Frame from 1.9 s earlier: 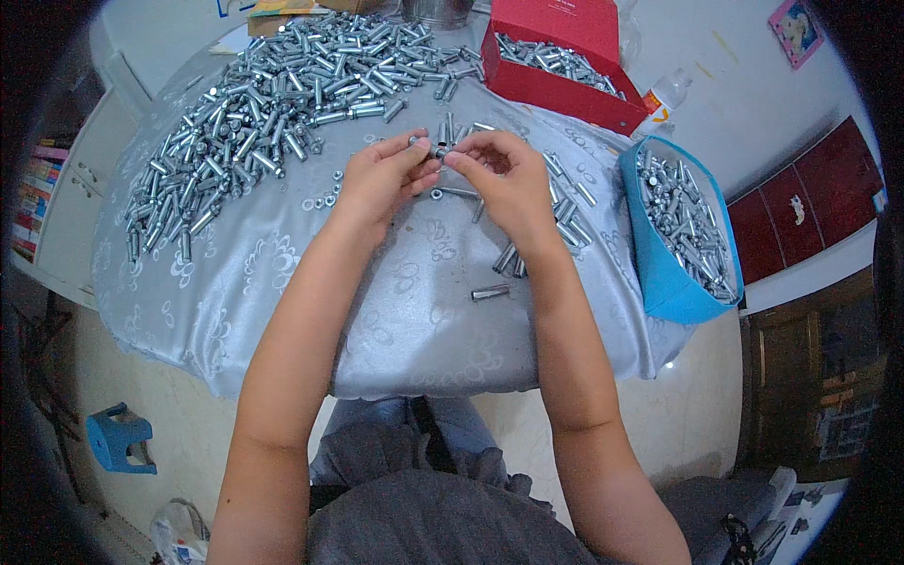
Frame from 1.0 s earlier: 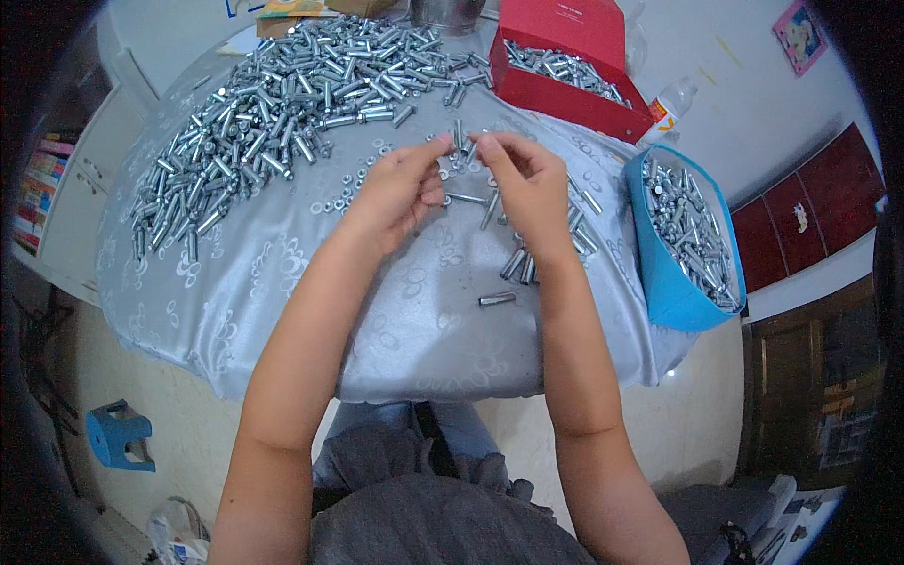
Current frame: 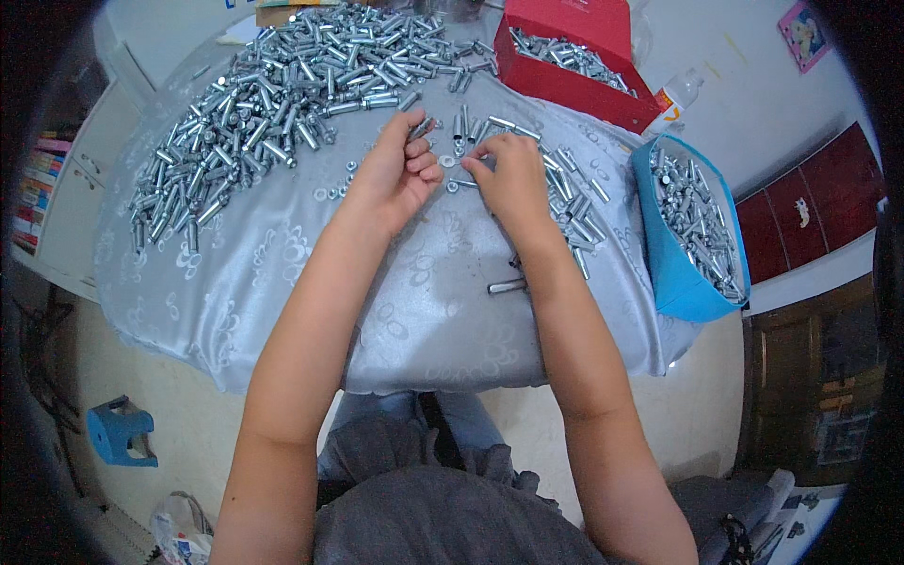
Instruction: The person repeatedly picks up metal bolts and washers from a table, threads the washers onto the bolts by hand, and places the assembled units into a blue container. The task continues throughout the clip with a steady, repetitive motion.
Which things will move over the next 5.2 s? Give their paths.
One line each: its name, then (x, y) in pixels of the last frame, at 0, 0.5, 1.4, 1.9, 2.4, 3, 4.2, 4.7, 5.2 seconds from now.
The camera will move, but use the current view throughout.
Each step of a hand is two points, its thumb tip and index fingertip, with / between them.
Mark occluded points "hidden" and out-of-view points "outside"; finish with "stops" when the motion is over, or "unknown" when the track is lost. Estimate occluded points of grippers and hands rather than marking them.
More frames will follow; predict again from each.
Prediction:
steel sleeved anchor bolt: (420, 130) (446, 147) (411, 133) (437, 141) (443, 152) (441, 161) (447, 153) (443, 152) (451, 150)
small hex nut: (452, 186) (452, 186) (452, 186) (451, 188) (461, 145) (461, 159) (465, 154) stops
left hand: (420, 114)/(426, 126) (446, 133)/(442, 146) (414, 117)/(422, 133) (434, 125)/(446, 139) (444, 134)/(445, 161) (451, 140)/(451, 157) (448, 123)/(437, 146) stops
right hand: (467, 163)/(478, 151) (465, 141)/(464, 138) (463, 187)/(458, 168) (459, 190)/(466, 172) (467, 148)/(465, 141) (470, 148)/(462, 147) (473, 174)/(477, 145) (468, 169)/(471, 146) (476, 160)/(487, 150)

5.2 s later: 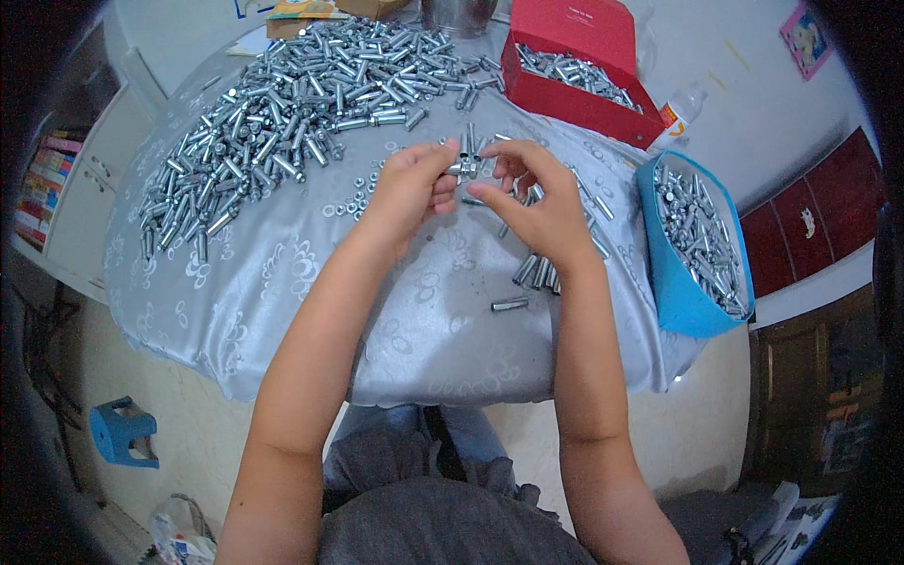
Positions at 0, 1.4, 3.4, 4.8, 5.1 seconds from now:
left hand: (457, 142)/(447, 164) (467, 151)/(459, 169) (408, 104)/(467, 126) (410, 166)/(414, 152) (450, 130)/(449, 115)
right hand: (480, 178)/(492, 168) (479, 194)/(487, 182) (575, 133)/(555, 140) (528, 195)/(534, 183) (501, 218)/(505, 207)

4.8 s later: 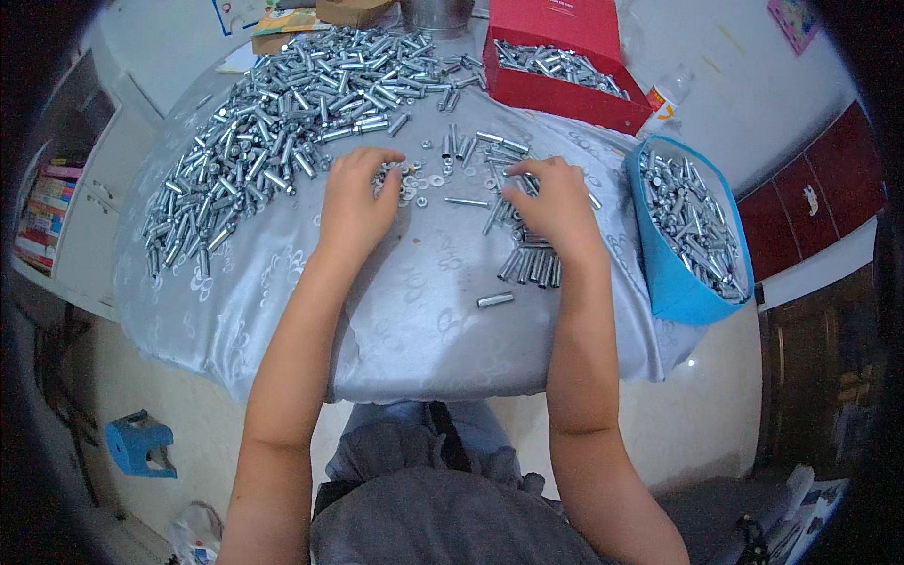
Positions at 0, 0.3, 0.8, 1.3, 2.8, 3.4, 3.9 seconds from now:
threaded steel bolt: (468, 202) (466, 204) (488, 165) (470, 164) (435, 182) (430, 178) (430, 172)
steel sleeve tube: (446, 145) (446, 145) (446, 132) (430, 161) (429, 160) (420, 165) (423, 169)
left hand: (393, 171)/(396, 158) (427, 134)/(425, 120) (441, 147)/(427, 133) (428, 180)/(421, 162) (434, 171)/(428, 150) (425, 168)/(413, 158) (418, 160)/(407, 162)
right hand: (511, 190)/(517, 178) (487, 215)/(490, 203) (496, 176)/(500, 172) (489, 153)/(485, 153) (491, 189)/(495, 178) (443, 193)/(447, 184) (454, 183)/(459, 170)

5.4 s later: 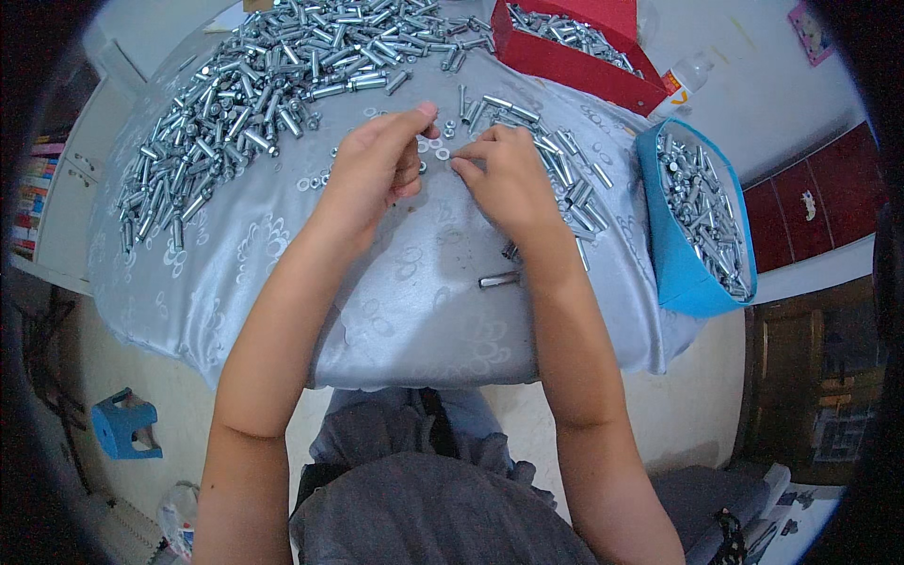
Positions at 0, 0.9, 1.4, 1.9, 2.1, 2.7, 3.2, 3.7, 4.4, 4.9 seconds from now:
threaded steel bolt: (429, 131) (431, 135) (431, 137) (421, 149) (416, 145) (394, 115) (417, 134) (425, 151) (414, 135) (417, 138)
steel sleeve tube: hidden hidden hidden (412, 152) (406, 144) (387, 121) (410, 137) (418, 152) (406, 137) (408, 138)
small hex nut: (421, 167) (421, 167) (421, 167) (421, 167) (421, 167) (420, 165) (440, 133) (438, 149) (428, 134) (431, 138)
flat metal washer: hidden (461, 153) (447, 127) (434, 145) (424, 142) (422, 137) (421, 132) (432, 151) (420, 135) (421, 138)
left hand: (425, 108)/(434, 138) (426, 123)/(437, 146) (428, 127)/(434, 147) (419, 131)/(426, 151) (411, 125)/(422, 146) (392, 96)/(398, 123) (419, 116)/(414, 140) (429, 130)/(424, 151) (404, 100)/(413, 128) (407, 101)/(416, 126)
right hand: (461, 166)/(460, 154) (466, 165)/(469, 159) (455, 135)/(458, 125) (447, 146)/(443, 138) (436, 151)/(437, 133) (422, 180)/(429, 163) (445, 133)/(443, 125) (453, 144)/(440, 138) (443, 142)/(432, 127) (440, 152)/(448, 135)

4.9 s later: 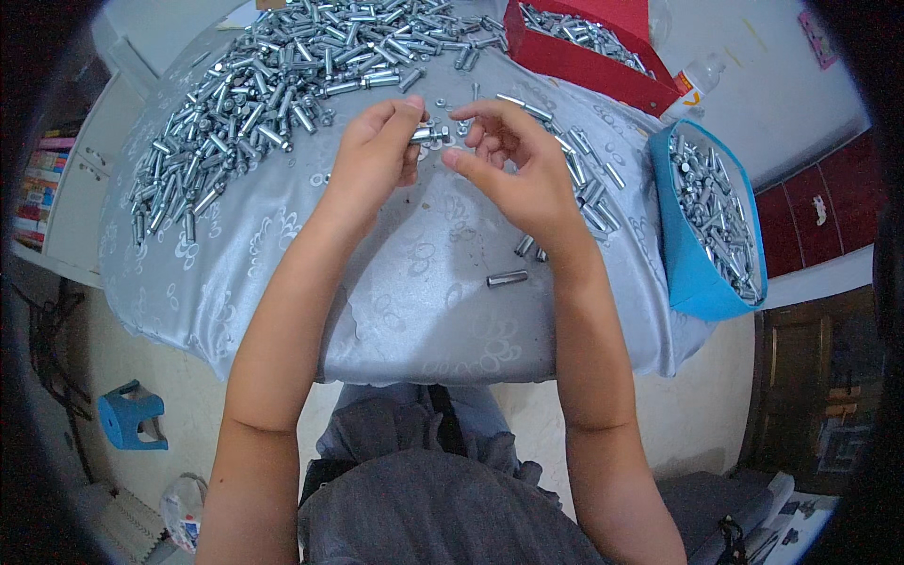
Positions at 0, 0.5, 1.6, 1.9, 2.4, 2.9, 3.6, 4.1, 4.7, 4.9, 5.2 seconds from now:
threaded steel bolt: (429, 134) (436, 144) (438, 148) (435, 145) (436, 147) (466, 197) hidden hidden hidden hidden hidden
steel sleeve tube: (421, 134) (428, 144) (430, 148) (427, 144) (431, 147) (452, 189) hidden hidden hidden hidden hidden
steel sleeve tube: (507, 277) (507, 277) (507, 277) (507, 277) (507, 277) (507, 277) (507, 277) (507, 277) (507, 277) (512, 254) (413, 101)
left hand: (420, 98)/(428, 123) (430, 108)/(438, 133) (433, 112)/(435, 140) (430, 113)/(431, 140) (428, 107)/(433, 123) (472, 198)/(467, 202) (327, 87)/(344, 97) (336, 79)/(342, 84) (510, 290)/(507, 259) (513, 264)/(510, 240) (422, 109)/(421, 117)
right hand: (453, 149)/(461, 131) (451, 161)/(460, 136) (454, 163)/(463, 145) (451, 163)/(461, 143) (442, 160)/(458, 167) (556, 87)/(527, 117) (575, 89)/(553, 115) (537, 150)/(545, 148) (532, 144)/(536, 141) (534, 118)/(536, 114) (534, 102)/(527, 98)

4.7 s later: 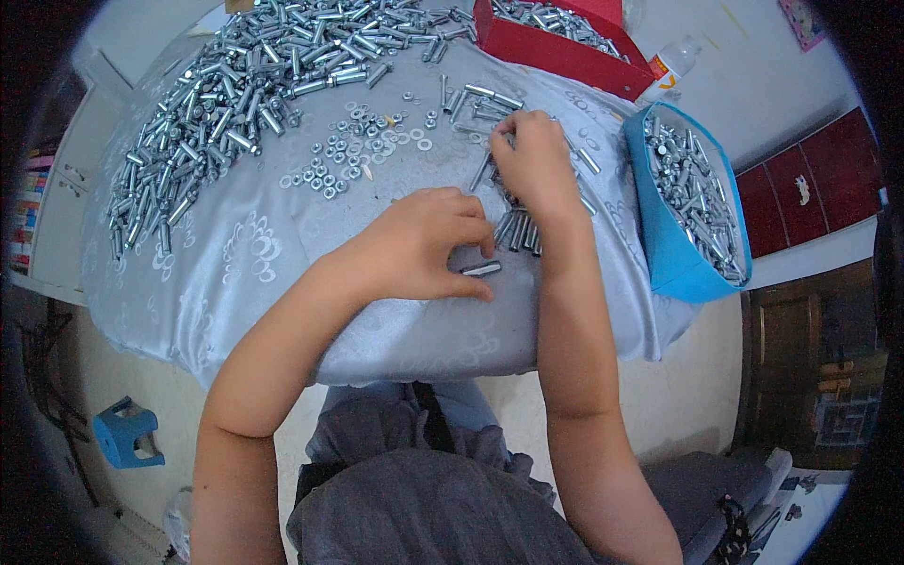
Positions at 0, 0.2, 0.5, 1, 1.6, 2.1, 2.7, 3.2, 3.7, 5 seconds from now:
steel sleeve tube: (482, 268) (485, 246) (378, 96) (398, 113) (409, 106) (415, 122) (440, 123) (400, 110) (409, 117) (419, 122)
threaded steel bolt: hidden hidden (474, 106) (452, 109) (453, 99) (424, 118) (428, 129) (409, 108) (418, 114) (429, 121)
left hand: (485, 282)/(480, 251) (487, 256)/(483, 232) (388, 103)/(388, 111) (394, 110)/(397, 112) (412, 112)/(402, 104) (423, 131)/(417, 110) (416, 129)/(402, 144) (377, 100)/(371, 143) (391, 102)/(388, 147) (400, 109)/(396, 155)
right hand: (503, 134)/(508, 130) (503, 106)/(506, 103) (502, 90)/(496, 87) (490, 93)/(477, 90) (493, 90)/(474, 88) (449, 100)/(418, 110) (483, 93)/(453, 127) (494, 149)/(499, 136) (490, 149)/(494, 136) (479, 130)/(484, 122)

